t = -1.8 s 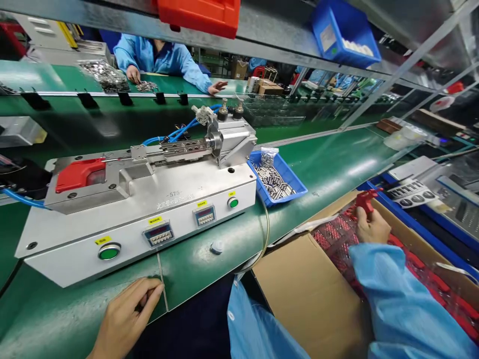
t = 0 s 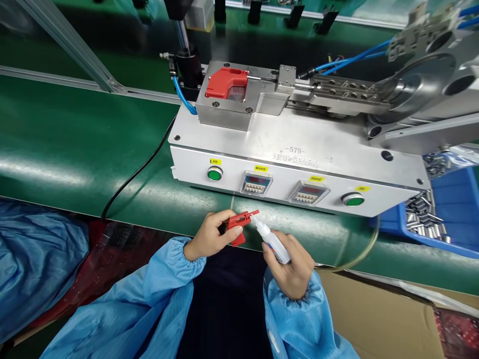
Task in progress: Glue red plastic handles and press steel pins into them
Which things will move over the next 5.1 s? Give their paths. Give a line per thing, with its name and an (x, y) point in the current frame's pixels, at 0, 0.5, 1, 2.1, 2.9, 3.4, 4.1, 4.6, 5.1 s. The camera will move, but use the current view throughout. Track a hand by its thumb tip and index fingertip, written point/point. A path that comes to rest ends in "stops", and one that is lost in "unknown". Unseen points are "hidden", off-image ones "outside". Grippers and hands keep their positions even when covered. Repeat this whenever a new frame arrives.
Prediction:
red plastic handle: (224, 82) (224, 82) (224, 82) (224, 82) (224, 82) (224, 82) (224, 82) (230, 64) (320, 134)
red plastic handle: (237, 226) (237, 227) (234, 231) (238, 232) (248, 226) (249, 226) (248, 228) (255, 216) (247, 177)
small white glue bottle: (274, 242) (277, 242) (293, 230) (301, 236) stops
steel pin: hidden hidden hidden (443, 208) (300, 67) (269, 69) (279, 70) hidden hidden
left hand: (243, 226)/(239, 230) (242, 225)/(239, 229) (239, 230)/(234, 235) (242, 232)/(239, 237) (248, 226)/(239, 232) (248, 229)/(239, 232) (248, 228)/(241, 233) (255, 225)/(256, 216) unknown
right hand: (266, 239)/(266, 231) (267, 238)/(267, 231) (286, 233)/(289, 224) (429, 202)/(433, 210) (285, 69)/(271, 74) (276, 73)/(260, 72) (277, 65)/(268, 81) (251, 57)/(246, 68) (341, 124)/(325, 132)

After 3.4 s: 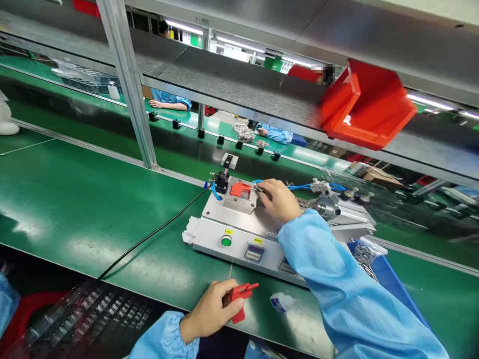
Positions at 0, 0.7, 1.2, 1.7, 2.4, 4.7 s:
red plastic handle: (239, 188) (239, 188) (243, 186) (286, 230) (124, 215) (124, 215)
red plastic handle: (239, 299) (238, 301) (244, 288) (244, 250) (244, 195) (232, 189)
left hand: (242, 298)/(233, 304) (242, 297)/(234, 304) (249, 293)/(245, 287) unknown
right hand: (262, 192)/(253, 188) (262, 190)/(257, 193) (250, 182)/(247, 185) (293, 225)/(288, 226) (337, 295)/(328, 284) (309, 285)/(326, 278)

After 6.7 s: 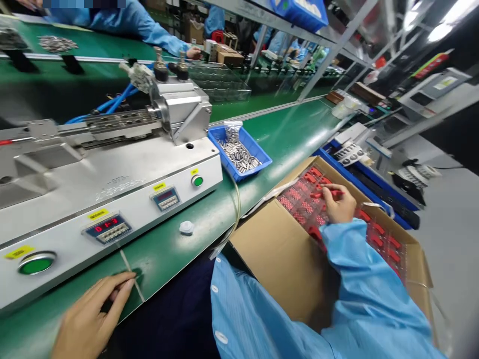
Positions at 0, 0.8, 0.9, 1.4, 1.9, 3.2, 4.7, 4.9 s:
red plastic handle: (326, 191) (143, 260) (149, 255) (137, 257) (140, 259) (139, 259) (148, 264) (150, 264)
small white glue bottle: (186, 227) (186, 227) (180, 222) (185, 215) (186, 217) (185, 222) (176, 218) (176, 218)
left hand: (128, 286)/(135, 280) (136, 256)/(142, 255) (144, 250)/(148, 248) (133, 251)/(142, 248) (136, 254)/(143, 247) (135, 253)/(144, 247) (141, 256)/(150, 252) (141, 256)/(151, 252)
right hand: (321, 187)/(316, 183) (184, 224)/(184, 207) (178, 227)/(177, 219) (176, 213)/(180, 216) (174, 217)/(182, 219) (176, 222)/(183, 223) (232, 158)/(239, 157) (226, 156)/(238, 155)

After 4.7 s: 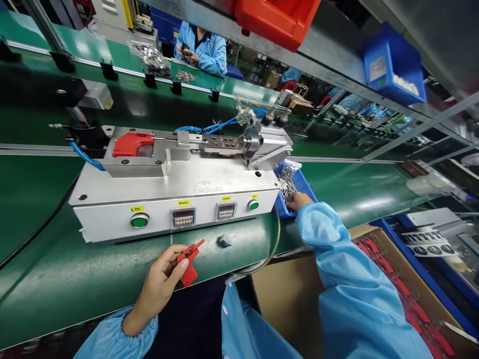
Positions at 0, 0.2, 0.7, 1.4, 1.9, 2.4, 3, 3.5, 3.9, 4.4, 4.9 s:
red plastic handle: (130, 144) (130, 144) (130, 144) (130, 144) (130, 144) (132, 131) (185, 164) (201, 173) stops
red plastic handle: (188, 264) (190, 265) (194, 256) (191, 257) (189, 257) (192, 255) (192, 253) (121, 142) (149, 133) (140, 132) (130, 139)
steel pin: hidden (289, 196) (240, 148) (166, 125) (164, 126) hidden hidden hidden hidden hidden hidden
left hand: (188, 254)/(190, 253) (188, 255)/(192, 253) (193, 247)/(198, 246) (192, 250)/(194, 248) (190, 252)/(194, 248) (191, 251)/(193, 247) (192, 249)/(195, 245) (112, 139)/(120, 125) (131, 125)/(143, 127) (121, 135)/(137, 144) (138, 215)/(140, 209)
right hand: (281, 198)/(290, 200) (278, 195)/(291, 199) (232, 150)/(242, 151) (160, 131)/(168, 126) (168, 127)/(166, 132) (146, 130)/(143, 135) (191, 155)/(193, 157) (237, 185)/(230, 175) (238, 190)/(228, 175) (236, 189)/(227, 174) (249, 198)/(246, 179)

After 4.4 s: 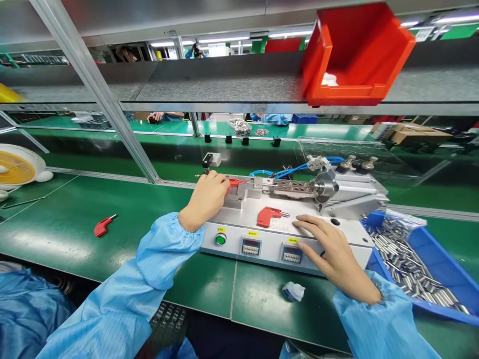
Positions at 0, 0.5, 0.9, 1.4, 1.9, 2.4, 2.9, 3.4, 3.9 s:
red plastic handle: (267, 215) (267, 215) (267, 215) (267, 215) (268, 222) (243, 302) (248, 303) (242, 294) (237, 290)
steel pin: (285, 214) (285, 214) (285, 214) (285, 214) (278, 225) (242, 270) (252, 278) (247, 269) (247, 274)
left hand: (220, 187)/(225, 191) (218, 241)/(219, 237) (216, 237)/(214, 240) (236, 240)/(236, 234) (260, 221)/(262, 218) (244, 291)/(255, 270) (250, 296)/(262, 266) (248, 290)/(255, 260) (247, 295)/(257, 270)
right hand: (300, 239)/(291, 223) (317, 254)/(312, 232) (324, 258)/(312, 232) (323, 260)/(322, 236) (315, 259)/(326, 242) (308, 258)/(322, 240) stops

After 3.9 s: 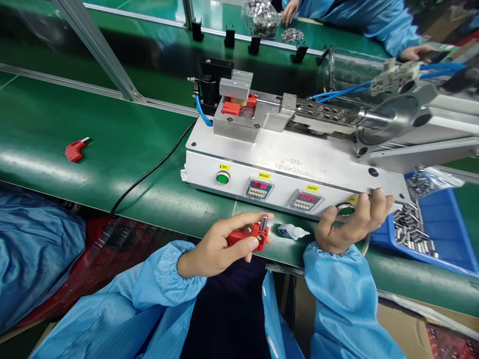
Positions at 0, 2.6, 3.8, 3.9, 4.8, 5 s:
red plastic handle: (250, 237) hidden (109, 149) stops
small white glue bottle: (292, 231) (292, 231) (289, 244) (287, 241) (299, 236) (296, 237)
steel pin: (264, 222) hidden (122, 141) stops

